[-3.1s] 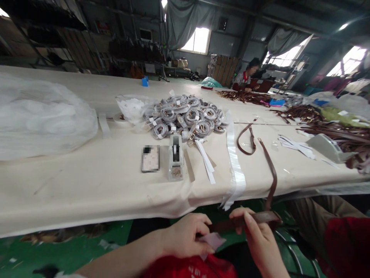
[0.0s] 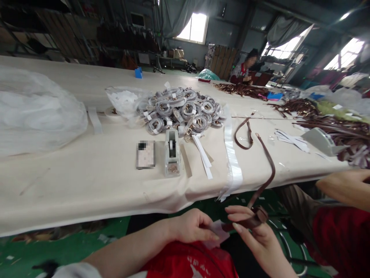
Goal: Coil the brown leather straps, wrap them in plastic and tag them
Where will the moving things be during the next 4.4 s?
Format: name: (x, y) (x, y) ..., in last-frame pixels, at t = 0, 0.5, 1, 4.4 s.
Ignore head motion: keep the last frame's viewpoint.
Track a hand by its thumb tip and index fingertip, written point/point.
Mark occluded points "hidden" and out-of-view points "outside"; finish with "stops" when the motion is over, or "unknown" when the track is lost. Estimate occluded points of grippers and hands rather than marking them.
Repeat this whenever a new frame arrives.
brown leather strap: (250, 222) (254, 216) (248, 220) (279, 191)
clear plastic sleeve: (217, 233) (205, 234) (205, 233) hidden
left hand: (220, 240)/(219, 244) (217, 237)/(210, 242) (215, 233)/(207, 242) unknown
right hand: (235, 227)/(229, 221) (260, 210)/(244, 202) (265, 215)/(248, 191) (252, 196)/(244, 180)

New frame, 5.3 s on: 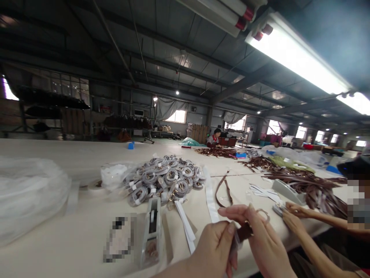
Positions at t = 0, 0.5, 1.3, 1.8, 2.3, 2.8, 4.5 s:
brown leather strap: (244, 232) (231, 222) (217, 235) (216, 245) (207, 257) outside outside
clear plastic sleeve: (234, 246) (222, 245) (213, 251) (218, 256) (210, 277) outside outside
left hand: (234, 222)/(235, 252) (227, 212)/(230, 236) (216, 225)/(221, 232) (214, 229)/(222, 240) (201, 226)/(204, 252) outside outside
right hand: (249, 209)/(226, 213) (233, 227)/(225, 209) (220, 246)/(215, 245) (227, 248)/(224, 248) outside outside outside

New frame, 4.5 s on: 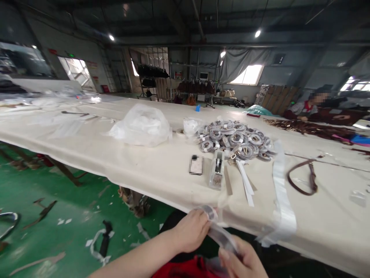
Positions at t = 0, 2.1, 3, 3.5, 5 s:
brown leather strap: (216, 229) (215, 216) (201, 197) (203, 203) (210, 242)
clear plastic sleeve: (221, 235) (222, 224) (209, 210) (215, 218) (210, 242)
left hand: (211, 223)/(219, 212) (215, 224)/(212, 205) (192, 170)/(207, 180) (206, 212)/(204, 194) (207, 209)/(213, 229)
right hand: (219, 253)/(222, 266) (228, 247)/(220, 247) (205, 235)/(199, 239) unknown

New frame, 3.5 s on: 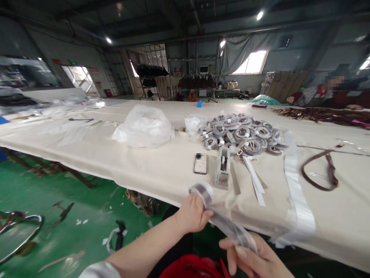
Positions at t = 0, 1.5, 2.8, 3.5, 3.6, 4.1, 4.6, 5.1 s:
brown leather strap: (209, 205) (218, 247) (224, 258) (213, 274) (214, 274) (214, 271) stops
clear plastic sleeve: (223, 222) (218, 247) (232, 258) (223, 270) (224, 270) (224, 265) stops
left hand: (212, 215)/(209, 195) (213, 212)/(221, 232) (220, 247)/(218, 255) (221, 249)/(223, 257) (221, 249)/(223, 257) (220, 247)/(222, 254) stops

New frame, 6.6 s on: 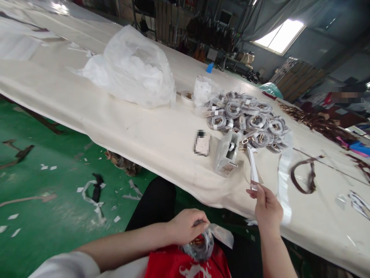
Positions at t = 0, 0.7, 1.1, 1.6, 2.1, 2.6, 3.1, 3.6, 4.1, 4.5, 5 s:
brown leather strap: (199, 243) (204, 252) (204, 255) (212, 239) (207, 247) (202, 256) (201, 251) (205, 264) (211, 266) stops
clear plastic sleeve: (208, 241) (214, 250) (213, 253) (221, 241) (216, 245) (210, 250) (211, 247) (211, 269) (216, 270) stops
beige paper strip: (252, 171) (237, 212) (233, 212) (281, 186) (247, 167) stops
white paper strip: hidden hidden hidden hidden (274, 180) (254, 264) (235, 254) (221, 247) (224, 243) (222, 238) (220, 238)
left hand: (207, 226)/(209, 229) (212, 234)/(214, 238) (213, 237)/(213, 240) (211, 235)/(210, 238) (211, 230)/(206, 233) (213, 228)/(213, 236) (212, 229)/(212, 234) (220, 243)/(214, 252) (224, 252)/(217, 260) (216, 240)/(212, 252) (216, 246)/(213, 234)
right hand: (256, 188)/(251, 185) (257, 248)/(256, 239) (251, 247)/(252, 237) (276, 216)/(273, 211) (277, 184)/(273, 180) (294, 259)/(294, 254) unknown

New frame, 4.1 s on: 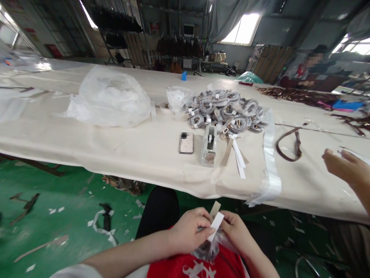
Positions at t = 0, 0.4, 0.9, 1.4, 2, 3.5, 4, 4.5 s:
brown leather strap: (206, 247) (205, 247) (206, 248) (206, 245) (195, 245) (197, 229) (194, 223) (192, 218)
clear plastic sleeve: (211, 249) (209, 249) (210, 250) (209, 249) (195, 249) (198, 230) (200, 222) (203, 215)
white paper strip: (216, 224) (213, 220) (213, 221) (210, 229) (203, 238) (195, 222) (195, 219) (194, 216)
left hand: (214, 231)/(210, 240) (209, 224)/(207, 235) (209, 229)/(205, 219) (205, 236)/(209, 226) (209, 221)/(207, 232) (200, 228)/(202, 228) unknown
right hand: (213, 217)/(216, 228) (215, 221)/(209, 223) (212, 223)/(212, 229) (214, 229)/(213, 233) (213, 243)/(200, 227) (208, 228)/(201, 225) (209, 148)/(208, 151) (210, 161)/(211, 168)

